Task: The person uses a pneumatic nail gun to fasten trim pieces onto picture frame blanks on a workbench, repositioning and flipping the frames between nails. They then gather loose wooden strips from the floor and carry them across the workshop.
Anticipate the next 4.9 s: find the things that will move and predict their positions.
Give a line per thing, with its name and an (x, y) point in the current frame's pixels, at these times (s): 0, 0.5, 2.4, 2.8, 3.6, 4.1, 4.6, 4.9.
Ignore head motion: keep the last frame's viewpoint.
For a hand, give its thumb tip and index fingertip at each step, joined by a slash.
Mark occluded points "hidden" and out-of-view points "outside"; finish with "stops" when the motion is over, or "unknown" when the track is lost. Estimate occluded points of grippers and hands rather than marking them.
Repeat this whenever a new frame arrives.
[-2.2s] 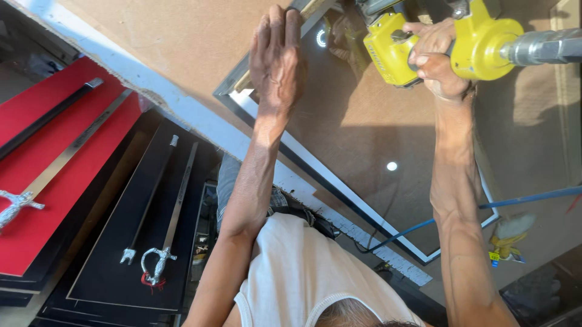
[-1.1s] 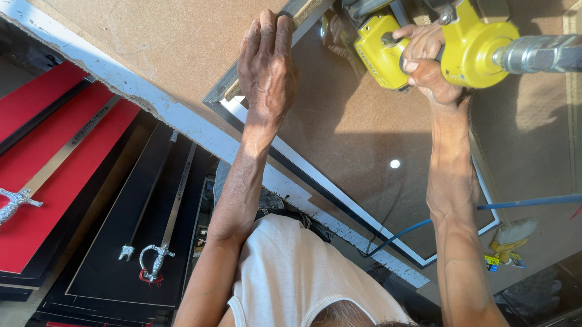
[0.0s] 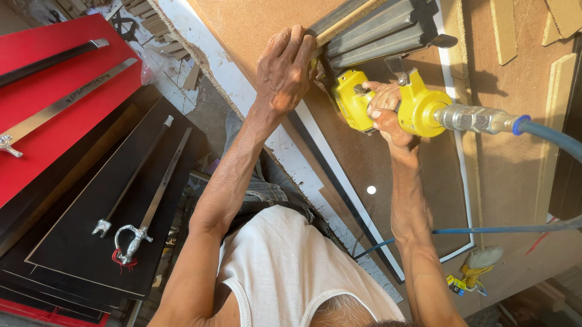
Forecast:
yellow pneumatic nail gun: (384, 93) (397, 122) (427, 314) stops
long black glazed picture frame: (387, 132) (387, 132) (382, 152) (357, 171) (406, 178) (545, 312) (424, 198) (401, 185)
short wooden trim strip: (336, 27) (345, 19) outside outside hidden hidden (480, 308) (445, 281)
left hand: (321, 58)/(311, 39) (299, 47)/(308, 28) (271, 208)/(271, 194) (303, 210)/(300, 208) (305, 212)/(301, 211) unknown
right hand: (377, 114)/(388, 111) (390, 140)/(399, 147) (435, 154)/(464, 149) (404, 169)/(433, 170) (523, 236)/(504, 222) outside (358, 245)/(356, 239) (338, 231)/(335, 233)

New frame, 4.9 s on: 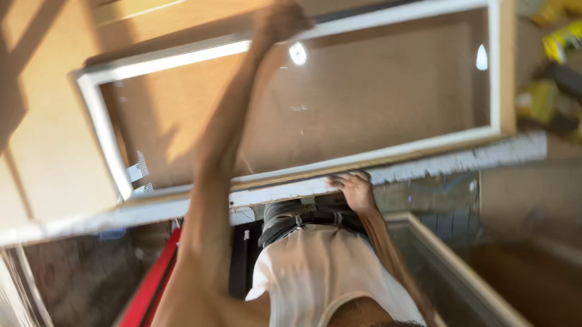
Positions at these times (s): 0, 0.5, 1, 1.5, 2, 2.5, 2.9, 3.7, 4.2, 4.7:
yellow pneumatic nail gun: (555, 104) (555, 104) (555, 104) (555, 104) (581, 101) (566, 84) (570, 82) (575, 84) stops
long black glazed picture frame: (305, 100) (290, 112) stops
short wooden trim strip: (507, 64) (481, 71) stops
long wooden trim strip: hidden hidden hidden hidden outside outside outside (312, 24) (310, 48) (313, 47)
left hand: (325, 22)/(306, 24) (169, 65)/(140, 70) (161, 151)/(123, 153) (163, 124)/(130, 123) outside outside outside (296, 16)/(290, 25) (296, 46)/(297, 49) (336, 35)/(343, 34)
right hand: (351, 174)/(346, 179) (355, 179)/(352, 179) (424, 176)/(423, 170) (552, 136)/(546, 137) outside (552, 107)/outside (553, 95)/outside (553, 90)/outside (562, 88)/(577, 87) (561, 91)/(579, 86)

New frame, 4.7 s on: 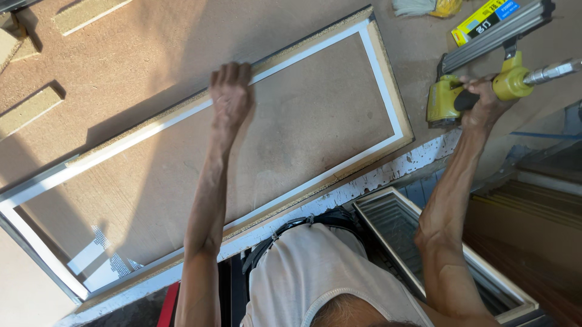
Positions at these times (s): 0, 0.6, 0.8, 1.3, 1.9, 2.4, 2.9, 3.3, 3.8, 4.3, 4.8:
yellow pneumatic nail gun: (475, 89) (476, 86) (440, 78) (374, 70) (374, 72) (325, 95) (302, 99) (297, 109) (228, 140) (220, 139) (171, 168)
long wooden trim strip: (223, 91) (228, 94) (228, 97) (210, 108) (216, 106) (210, 106) (207, 107) (214, 96) (224, 90) (232, 92) (234, 81)
left hand: (241, 73)/(249, 69) (279, 63)/(283, 61) (281, 62)/(285, 58) (290, 67)/(295, 57) (289, 67)/(293, 59) (267, 71)/(269, 65) (257, 79)/(259, 74) (254, 76)/(259, 70) (189, 108)/(193, 104) (204, 113)/(202, 100) (170, 130)/(171, 126)
right hand: (478, 80)/(495, 71) (483, 88)/(502, 75) (450, 88)/(470, 71) (387, 77)/(395, 66) (390, 78)/(395, 74) (344, 102)/(348, 95) (328, 104)/(332, 97) (321, 112)/(323, 105) (261, 131)/(261, 123) (264, 137)/(265, 129) (216, 160)/(214, 152)

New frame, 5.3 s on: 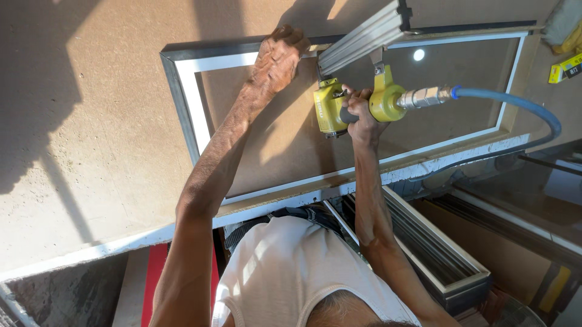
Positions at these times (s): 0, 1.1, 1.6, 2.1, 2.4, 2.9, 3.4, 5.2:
yellow pneumatic nail gun: (356, 95) (334, 91) (334, 82) (339, 79) (321, 89) (322, 93) (298, 101) (342, 73)
long wooden trim strip: (414, 38) (416, 25) stops
small wooden trim piece: hidden outside (238, 45) (243, 40) (247, 43) (246, 45) (245, 45) (237, 44)
left hand: (293, 57)/(305, 46) outside (207, 54)/(219, 38) (226, 40)/(237, 16) (244, 53)/(249, 28) (252, 61)/(257, 28) (247, 60)/(251, 34) unknown
right hand: (356, 103)/(365, 96) (327, 101)/(341, 92) (328, 90)/(339, 81) (335, 88)/(346, 77) (318, 99)/(322, 96) (318, 100)/(329, 92) (294, 112)/(300, 108) (344, 80)/(344, 71)

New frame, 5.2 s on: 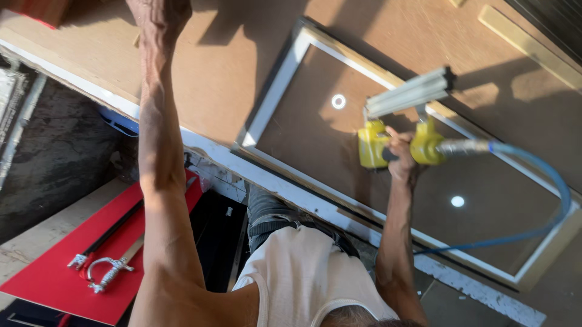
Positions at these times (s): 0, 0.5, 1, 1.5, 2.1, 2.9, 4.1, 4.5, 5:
yellow pneumatic nail gun: (400, 136) (388, 129) (390, 128) (389, 125) (360, 72) (347, 64) (298, 127) (337, 137) (562, 309)
long black glazed picture frame: (405, 159) (405, 159) (405, 159) (405, 159) (405, 159) (405, 159) (405, 159) (405, 159) (424, 180)
short wooden trim strip: (550, 252) (550, 252) (550, 252) (550, 252) (550, 252) (550, 252) (550, 252) (550, 252) (573, 262)
long wooden trim strip: (482, 138) (482, 138) (482, 138) (482, 138) (482, 138) (482, 138) (482, 138) (482, 138) (495, 147)
small wooden trim piece: (346, 51) (346, 51) (346, 51) (346, 51) hidden hidden hidden hidden (375, 71)
short wooden trim strip: hidden hidden (225, 70) (266, 79) (270, 85) (275, 92) (267, 99) (274, 93) (265, 76)
right hand: (398, 143)/(403, 136) (387, 129)/(401, 111) (387, 129)/(404, 105) (386, 131)/(395, 113) (361, 82)/(367, 84) (356, 73)/(363, 70) (318, 133)/(321, 131) (356, 145)/(355, 139) (568, 323)/(566, 322)

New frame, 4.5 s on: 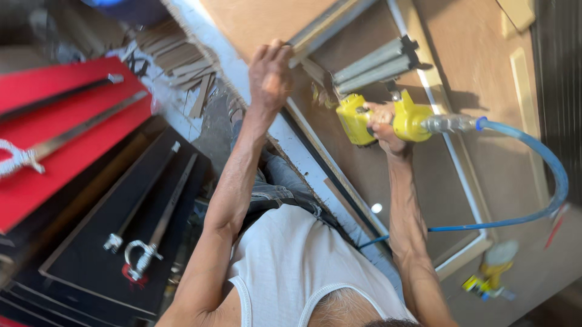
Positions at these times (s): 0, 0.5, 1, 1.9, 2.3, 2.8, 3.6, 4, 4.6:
yellow pneumatic nail gun: (380, 109) (450, 302) (451, 314) hidden hidden hidden (452, 308) stops
long black glazed picture frame: (387, 136) (376, 146) (371, 147) (324, 136) (330, 164) (386, 171) (292, 281) (226, 266) (211, 254)
short wooden trim strip: (462, 261) (479, 276) (437, 254) hidden hidden hidden hidden hidden hidden
long wooden trim strip: (457, 132) (544, 222) (490, 205) hidden hidden hidden hidden hidden hidden
small wooden trim piece: hidden (453, 57) (434, 57) (410, 110) hidden hidden hidden hidden hidden
short wooden trim strip: (323, 35) (326, 9) outside (306, 63) (284, 149) (316, 263) hidden hidden hidden
left hand: (284, 66)/(290, 51) (278, 51)/(277, 49) (281, 40)/(275, 11) (417, 140)/(403, 116) (422, 149)/(390, 137) (372, 206)/(356, 187) outside/(360, 310) outside outside/(264, 310)
right hand: (378, 126)/(382, 120) (453, 318)/(451, 317) (459, 326)/(454, 322) (311, 222)/(316, 215) (341, 255)/(332, 236) (384, 274)/(374, 273) outside outside/(198, 326) (182, 303)/(172, 320)

